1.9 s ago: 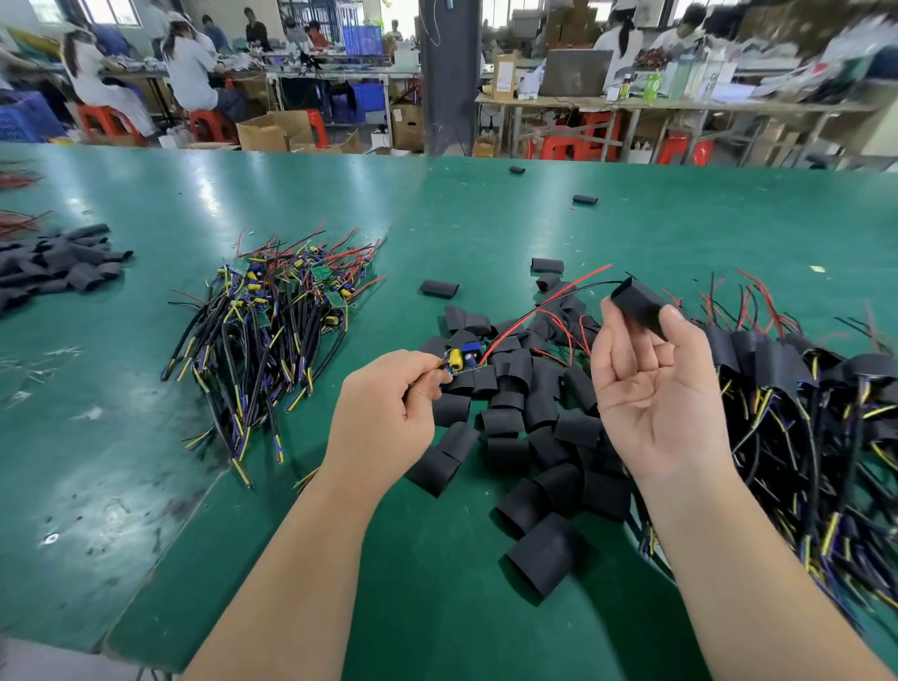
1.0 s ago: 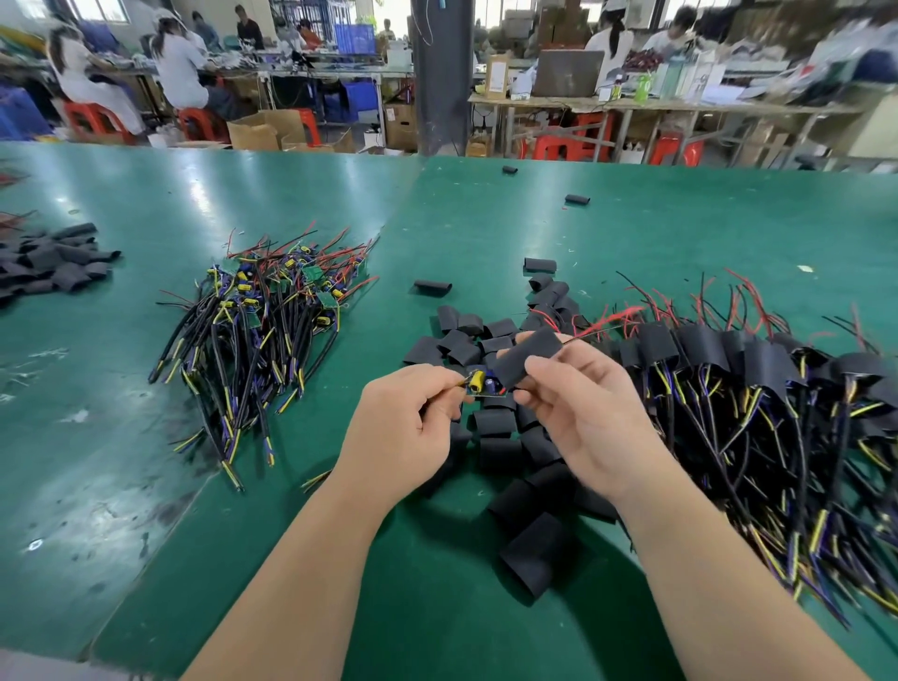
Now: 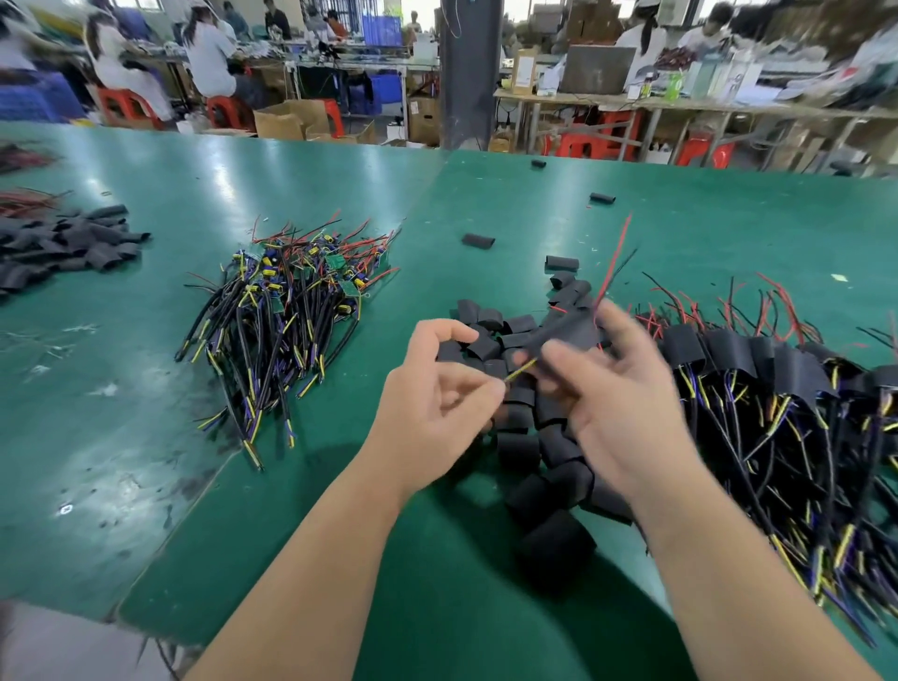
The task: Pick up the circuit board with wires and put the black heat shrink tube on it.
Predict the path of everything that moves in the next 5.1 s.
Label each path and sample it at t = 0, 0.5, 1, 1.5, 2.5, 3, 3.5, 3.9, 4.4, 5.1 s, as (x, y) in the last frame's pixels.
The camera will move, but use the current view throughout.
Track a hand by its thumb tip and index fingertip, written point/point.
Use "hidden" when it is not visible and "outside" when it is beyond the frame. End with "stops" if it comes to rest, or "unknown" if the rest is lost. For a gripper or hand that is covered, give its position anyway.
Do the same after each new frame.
black heat shrink tube: (565, 333) (720, 329) hidden hidden hidden hidden hidden hidden hidden hidden
circuit board with wires: hidden hidden hidden (571, 340) (518, 369) (453, 345) (427, 332) (426, 333) stops
left hand: (502, 384)/(479, 344) (348, 345)/(350, 325) (342, 341)/(331, 335) (449, 369)/(457, 375) (494, 383)/(515, 375) (436, 359)/(428, 386) (417, 355)/(409, 361) (421, 355)/(409, 357) (420, 347)/(404, 371) (406, 345)/(397, 373)
right hand: (548, 349)/(576, 305) (682, 321)/(699, 287) (529, 384)/(519, 370) (551, 328)/(538, 326) (515, 384)/(509, 351) (456, 365)/(453, 326) (429, 338)/(421, 311) (436, 346)/(423, 316) (435, 345)/(428, 324) (455, 356)/(437, 343)

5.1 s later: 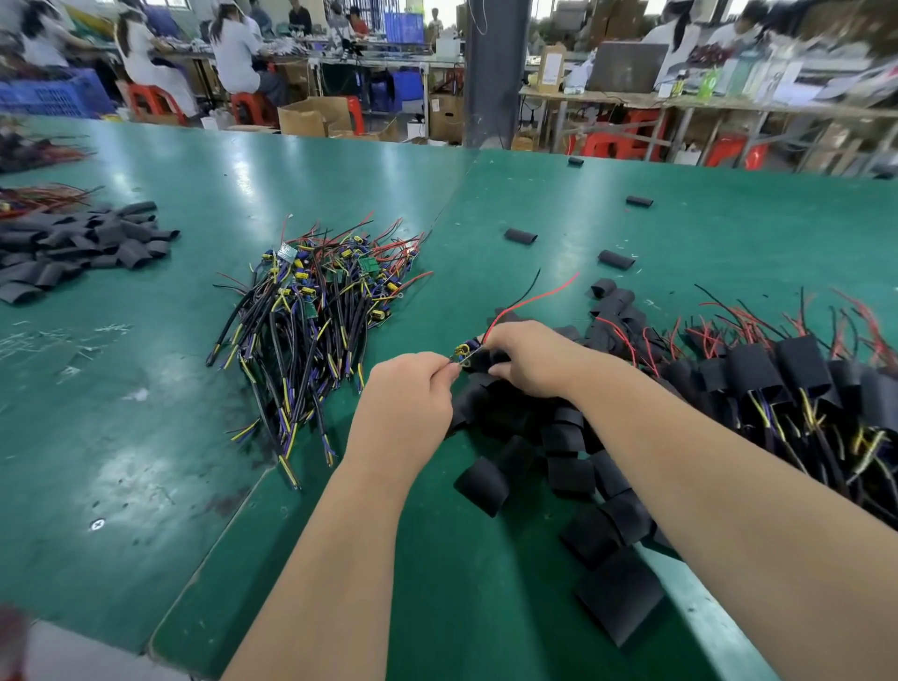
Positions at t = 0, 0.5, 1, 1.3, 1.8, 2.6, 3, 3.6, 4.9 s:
circuit board with wires: (469, 351) (464, 340) (513, 365) (520, 374) (513, 366) (554, 381) (555, 372) (559, 370) (575, 397)
black heat shrink tube: hidden (540, 333) (746, 330) (744, 321) (757, 324) (613, 372) (620, 368) (621, 376) (593, 395)
left hand: (449, 357)/(437, 386) (444, 350)/(446, 365) (488, 370)/(497, 372) (497, 377)/(508, 381) (493, 370)/(510, 378) (524, 381)/(531, 389) (523, 379)/(531, 384) (525, 378)/(536, 385) (547, 399)/(554, 410)
right hand: (494, 368)/(475, 353) (538, 353)/(578, 353) (783, 316)/(749, 321) (788, 308)/(729, 305) (784, 310)/(731, 286) (605, 364)/(588, 359) (619, 361)/(603, 357) (608, 389)/(594, 358) (586, 386)/(558, 398)

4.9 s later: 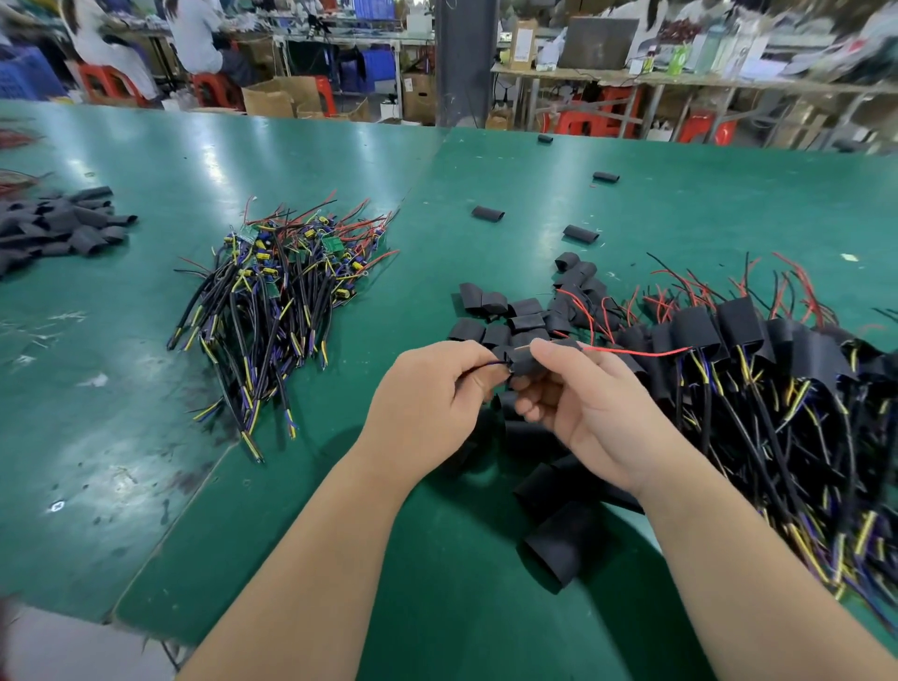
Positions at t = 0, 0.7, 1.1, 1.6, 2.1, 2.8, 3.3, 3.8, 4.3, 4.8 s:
circuit board with wires: (525, 359) (529, 352) (530, 364) (752, 277) hidden hidden hidden hidden hidden hidden
black heat shrink tube: (540, 357) (544, 351) (538, 362) (754, 271) hidden hidden hidden hidden hidden hidden
circuit board with wires: hidden hidden hidden hidden hidden (417, 287) (539, 332) (499, 336) (457, 334) hidden
circuit board with wires: hidden hidden hidden hidden hidden hidden hidden (568, 347) (572, 308) hidden
left hand: (499, 363)/(507, 375) (498, 343)/(507, 379) (509, 369)/(503, 400) (465, 332)/(483, 370) (343, 316)/(324, 293) (360, 342)/(360, 351) (439, 469)/(434, 472) (475, 325)/(476, 372) (442, 351)/(460, 359) (465, 384)/(486, 390)
right hand: (532, 348)/(508, 362) (534, 341)/(515, 351) (515, 358)/(504, 346) (746, 249)/(739, 234) (609, 341)/(620, 297) (542, 369)/(529, 354) (557, 340)/(547, 334) (551, 375)/(562, 369) (566, 339)/(565, 334) (380, 287)/(370, 271)

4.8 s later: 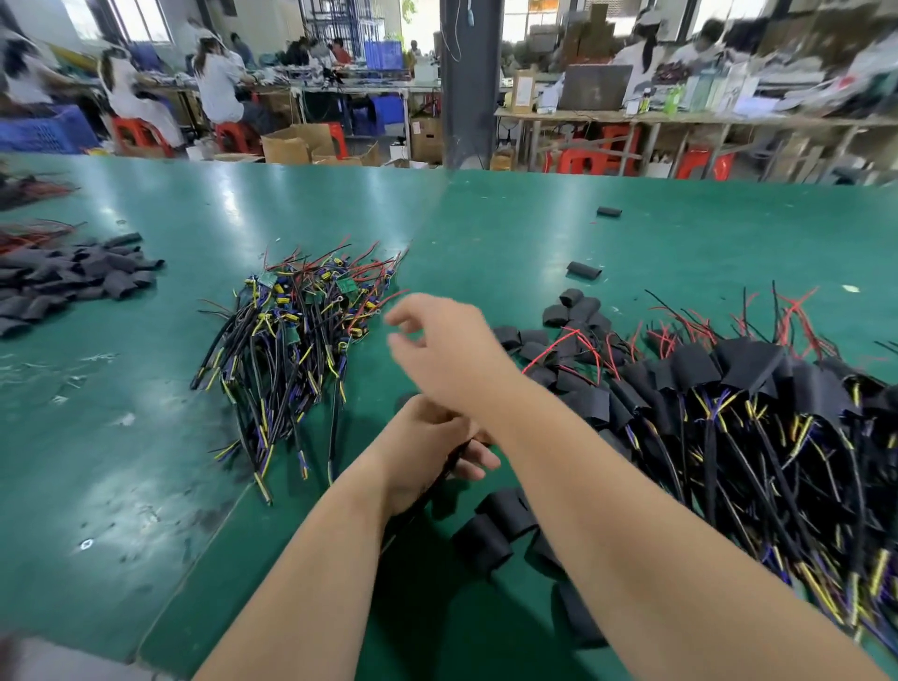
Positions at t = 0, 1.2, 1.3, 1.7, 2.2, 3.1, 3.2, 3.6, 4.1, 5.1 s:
circuit board with wires: hidden (426, 344) (432, 341) (474, 363) (485, 384) (481, 383) (489, 398) (483, 396) (476, 393) (490, 438)
black heat shrink tube: hidden hidden (532, 325) (638, 346) (676, 329) (625, 340) (613, 345) (550, 376) (610, 345) (593, 359)
left hand: (475, 422)/(494, 428) (421, 369)/(447, 369) (423, 367)/(449, 369) (447, 360)/(459, 401) (459, 375)/(472, 423) (451, 373)/(472, 369) (469, 386)/(482, 399) (527, 388)/(537, 418) (493, 377)/(515, 381) (524, 453)/(504, 424)
right hand: (393, 330)/(383, 315) (485, 343)/(490, 348) (518, 332)/(542, 347) (647, 340)/(650, 339) (711, 322)/(679, 319) (651, 332)/(606, 329) (639, 334)/(604, 327) (565, 364)/(548, 357) (635, 337)/(606, 336) (590, 358)/(601, 339)

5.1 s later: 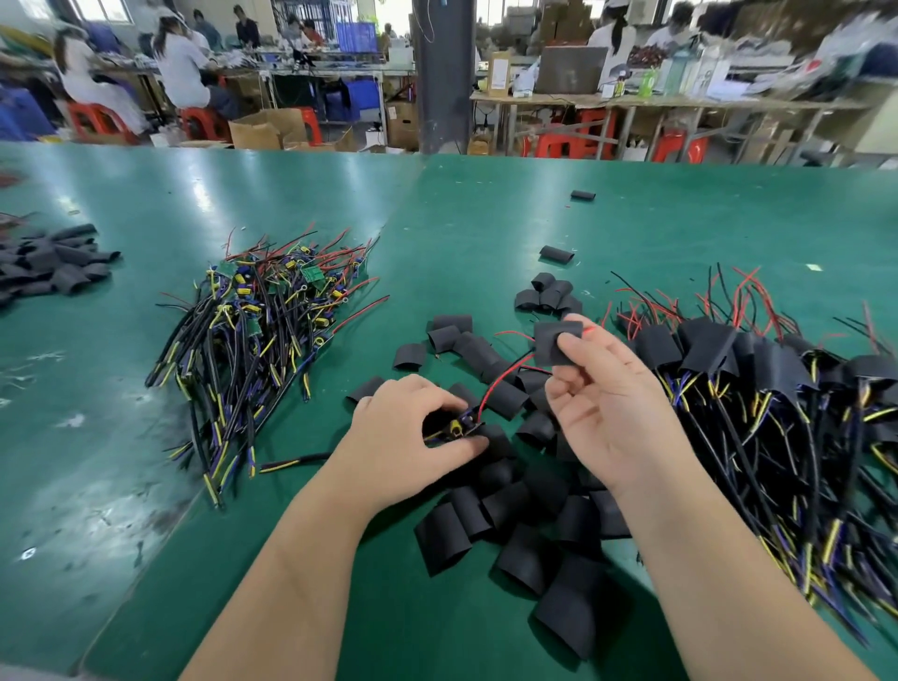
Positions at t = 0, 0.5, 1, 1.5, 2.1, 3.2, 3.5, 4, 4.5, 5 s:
circuit board with wires: (457, 425) (474, 384) (468, 366) (466, 366) (465, 363) (465, 386) (458, 375) (460, 381) stops
black heat shrink tube: (557, 343) (551, 351) (513, 366) (507, 370) (510, 362) (499, 377) (492, 370) (491, 369) (498, 378) (495, 374)
left hand: (490, 439)/(472, 411) (448, 390)/(463, 373) (442, 370)/(455, 350) (439, 370)/(452, 358) (437, 372)/(449, 359) (438, 388)/(458, 379) (433, 383)/(448, 371) (440, 387)/(454, 373) (447, 390)/(461, 377) (449, 388)/(466, 376)
right hand: (555, 341)/(565, 321) (549, 347)/(572, 323) (532, 352)/(518, 339) (511, 373)/(504, 351) (514, 382)/(500, 338) (477, 396)/(483, 338) (521, 363)/(486, 365) (502, 384)/(503, 348) (514, 372)/(517, 380) (523, 353)/(512, 347)

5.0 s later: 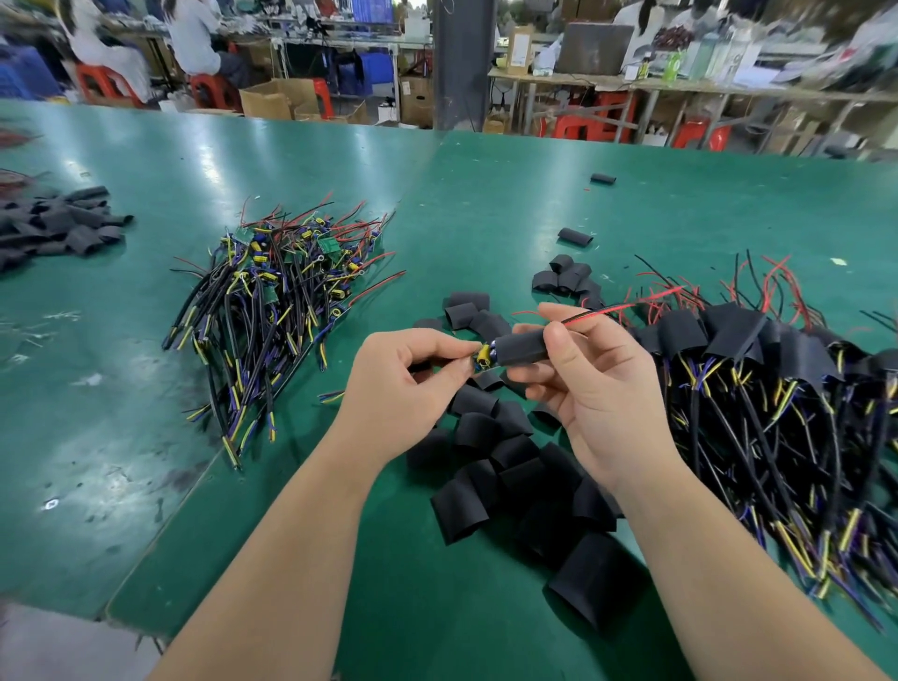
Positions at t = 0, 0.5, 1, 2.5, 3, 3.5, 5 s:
black heat shrink tube: (521, 348) (524, 348) (523, 358) (524, 349) (516, 350) (499, 347) hidden
left hand: (469, 362)/(489, 350) (496, 351)/(500, 350) (498, 371)/(500, 358) (484, 343)/(492, 345) (482, 349)/(481, 353) (471, 349)/(473, 345) (338, 350)/(324, 308)
right hand: (551, 327)/(539, 322) (537, 338)/(527, 335) (529, 346)/(518, 354) (523, 349)/(513, 326) (535, 338)/(512, 335) (526, 342)/(494, 318) (513, 398)/(503, 391)

